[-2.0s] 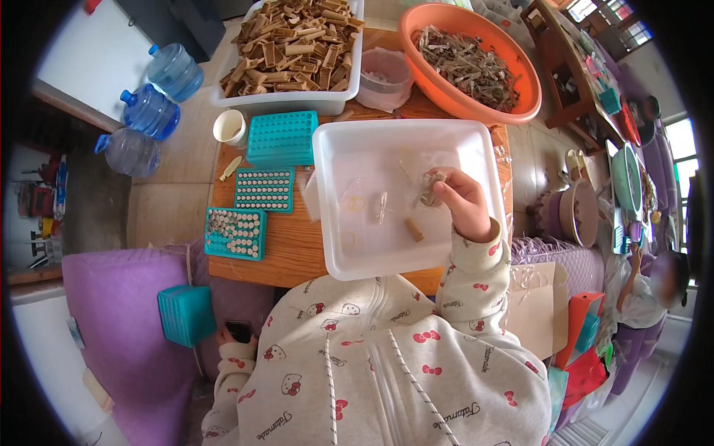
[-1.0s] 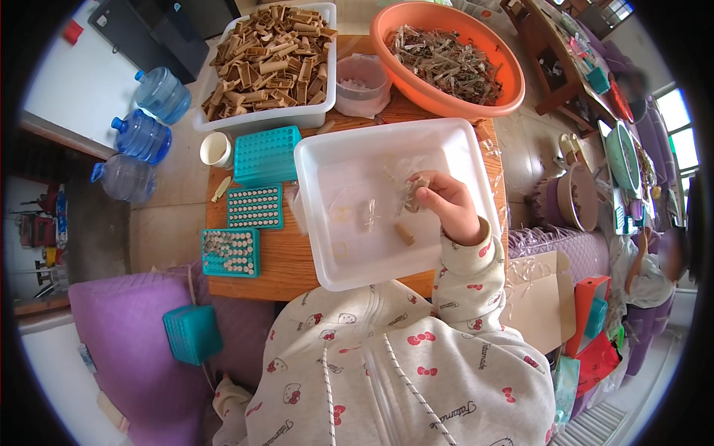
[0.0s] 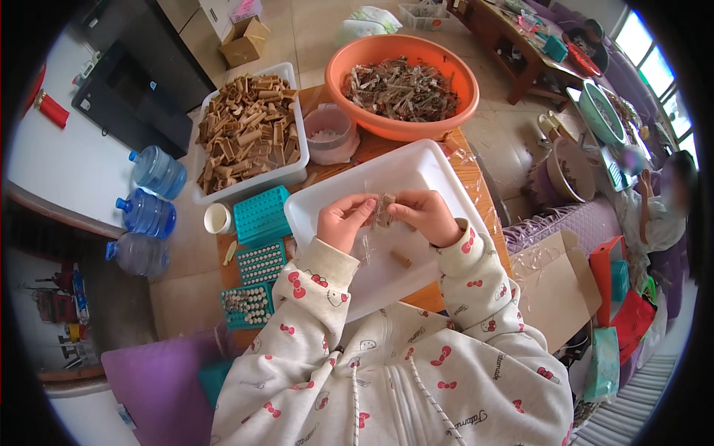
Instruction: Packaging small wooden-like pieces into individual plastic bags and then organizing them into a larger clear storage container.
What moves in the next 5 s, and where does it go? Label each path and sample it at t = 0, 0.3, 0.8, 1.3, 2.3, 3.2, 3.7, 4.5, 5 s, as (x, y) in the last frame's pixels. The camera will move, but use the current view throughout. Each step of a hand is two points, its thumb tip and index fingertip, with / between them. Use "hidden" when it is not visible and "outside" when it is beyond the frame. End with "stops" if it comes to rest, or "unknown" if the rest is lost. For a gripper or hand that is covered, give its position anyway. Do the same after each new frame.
wooden piece in clear bag: (383, 211) (376, 178) (372, 183) (372, 191) (373, 213) hidden hidden hidden hidden
small brown wooden piece: (400, 259) (400, 259) (400, 259) (400, 259) (400, 259) (400, 259) (400, 259) (403, 253) (380, 190)
small clear plastic bag: (365, 248) (365, 248) (365, 248) (365, 248) (365, 248) (365, 248) (365, 248) (365, 248) (349, 197)
left hand: (371, 201)/(376, 196) (362, 170)/(369, 164) (360, 182)/(365, 167) (354, 182)/(351, 167) (365, 195)/(348, 202) (313, 285)/(304, 278) (296, 278)/(291, 271) (311, 246)/(317, 242) (352, 201)/(358, 201)
right hand: (390, 209)/(384, 204) (385, 164)/(381, 165) (382, 173)/(380, 171) (383, 177)/(378, 172) (387, 178)/(387, 186) (508, 193)/(507, 195) (421, 190)/(411, 184) (400, 254)/(411, 244) (376, 202)/(372, 191)

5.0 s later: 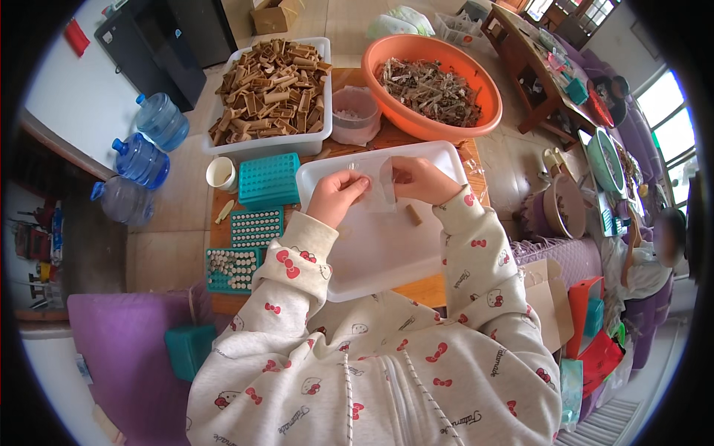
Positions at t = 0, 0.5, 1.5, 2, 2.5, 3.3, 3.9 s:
small brown wooden piece: (397, 178) (382, 194) (390, 188) (394, 192) (385, 190) (362, 183) (352, 183)
small clear plastic bag: (360, 181) (385, 212) (380, 199) (381, 209) (383, 198) (364, 187) (352, 187)
left hand: (367, 184)/(370, 186) (380, 210)/(379, 208) (371, 209)/(368, 208) (371, 210)/(367, 201) (376, 204)/(378, 203) (371, 195)/(368, 180) (358, 178)/(359, 167)
right hand: (389, 189)/(387, 179) (382, 195)/(374, 185) (400, 184)/(394, 178) (398, 183)/(394, 176) (392, 186)/(385, 180) (373, 182)/(370, 174) (362, 192)/(356, 176)

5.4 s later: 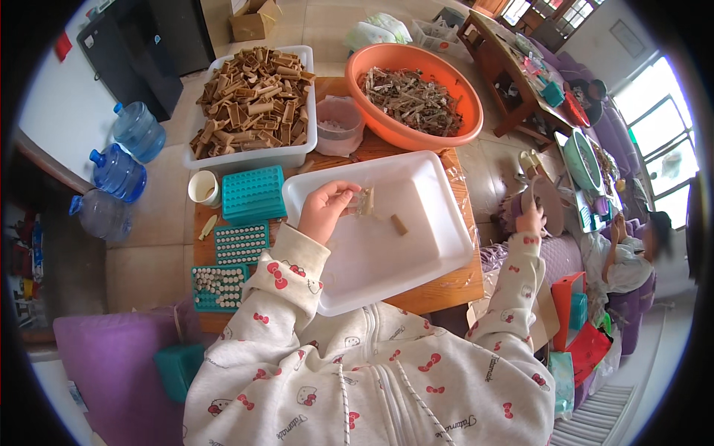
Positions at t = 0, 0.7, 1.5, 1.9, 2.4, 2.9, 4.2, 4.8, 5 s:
small brown wooden piece: (364, 202) (352, 199) (357, 203) (359, 213) (364, 240) (465, 252) hidden hidden hidden
small clear plastic bag: (360, 202) (351, 200) (357, 205) (358, 217) (364, 240) (464, 252) hidden hidden hidden
left hand: (349, 191)/(357, 190) (336, 187)/(342, 181) (338, 193)/(343, 184) (331, 201)/(334, 203) (357, 233)/(332, 231) (339, 303)/(306, 304) (334, 275)/(320, 248) (362, 206)/(360, 206) (364, 223)/(362, 218)
right hand: (518, 205)/(526, 202) (358, 190)/(359, 193) (365, 186)/(361, 184) (367, 193)/(371, 198) (389, 199)/(388, 207) (476, 240)/(472, 255) (353, 237)/(350, 238) (389, 221)/(395, 215) (388, 212)/(388, 208)

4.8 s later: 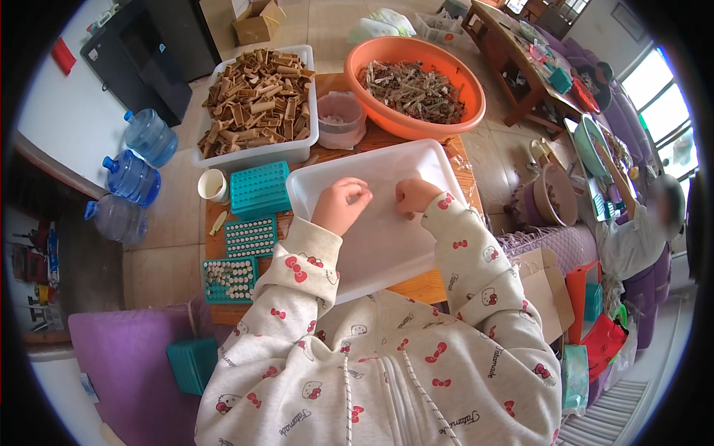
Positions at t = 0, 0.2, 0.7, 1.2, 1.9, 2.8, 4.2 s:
small brown wooden piece: (406, 212) (399, 205) (382, 187) (378, 202) (389, 181) (383, 191) (363, 184)
small clear plastic bag: hidden hidden (374, 189) (378, 208) (376, 189) (374, 193) (360, 183)
left hand: (369, 195)/(368, 195) (371, 212)/(370, 207) (372, 201)/(372, 194) (374, 213)/(376, 210) (369, 204)/(366, 210) (368, 201)/(367, 207) (363, 191)/(360, 181)
right hand: (399, 210)/(405, 205) (396, 201)/(396, 197) (389, 182)/(384, 176) (377, 196)/(371, 191) (396, 167)/(392, 166) (388, 181)/(384, 177) (373, 174)/(372, 165)

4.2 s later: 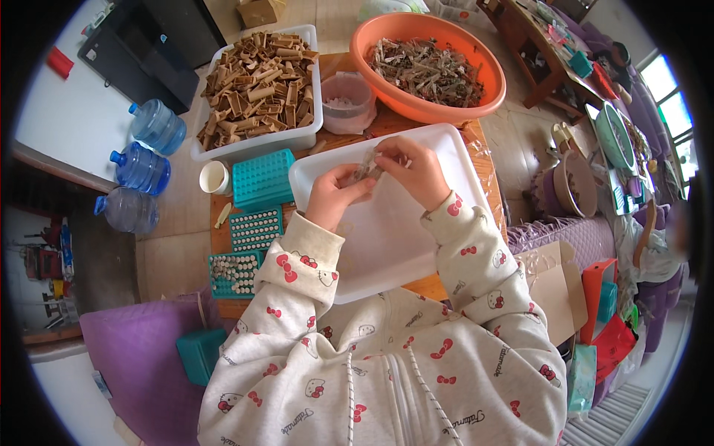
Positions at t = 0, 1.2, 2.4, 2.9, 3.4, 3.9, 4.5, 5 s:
small brown wooden piece: (371, 172) (359, 174) (359, 182) (362, 176) (365, 182) (369, 189) (369, 183) (371, 180)
small clear plastic bag: (368, 172) (358, 173) (359, 182) (360, 175) (364, 179) (367, 189) (364, 182) (365, 179)
left hand: (371, 180)/(369, 168) (367, 176)/(367, 169) (358, 170)/(359, 161) (344, 162)/(352, 156) (348, 166)/(355, 159) (358, 172)/(361, 161) (344, 168)/(352, 163) (345, 165)/(355, 160)
right hand: (382, 162)/(380, 151) (376, 169)/(368, 154) (363, 184)/(362, 163) (370, 178)/(365, 156) (375, 168)/(371, 154) (371, 162)/(370, 154) (531, 171)/(540, 160) (482, 117)/(465, 112)

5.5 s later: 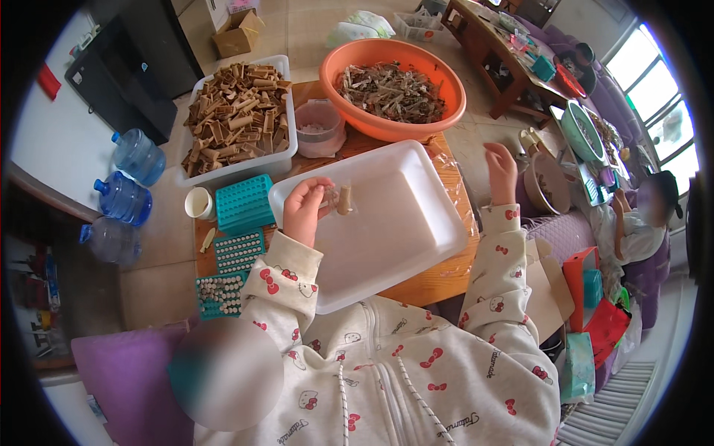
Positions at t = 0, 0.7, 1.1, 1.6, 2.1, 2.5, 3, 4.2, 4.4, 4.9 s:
white plastic tray: (367, 223) (367, 223) (367, 223) (367, 223) (367, 223) (367, 223) (372, 224) (316, 236) (320, 248) (347, 260)
small brown wooden piece: (344, 200) (350, 196) (352, 199) (357, 214) (373, 281) (434, 313) hidden hidden hidden hidden
small clear plastic bag: (339, 200) (349, 196) (350, 201) (356, 218) (373, 279) (434, 313) hidden hidden hidden hidden
left hand: (320, 187)/(329, 182) (328, 186)/(333, 178) (332, 187)/(336, 177) (329, 201)/(329, 203) (363, 273)/(344, 267) (348, 331)/(326, 324) (307, 277)/(282, 247) (223, 324)/(216, 279) (222, 326)/(213, 282) (244, 319)/(238, 281)
right hand: (488, 153)/(485, 146) (356, 182)/(356, 184) (359, 182)/(358, 182) (362, 190)/(366, 197) (376, 251)/(374, 258) (448, 292)/(449, 298) (487, 234)/(481, 236) (436, 213)/(464, 181) (436, 164)/(446, 148) (475, 183)/(476, 188)

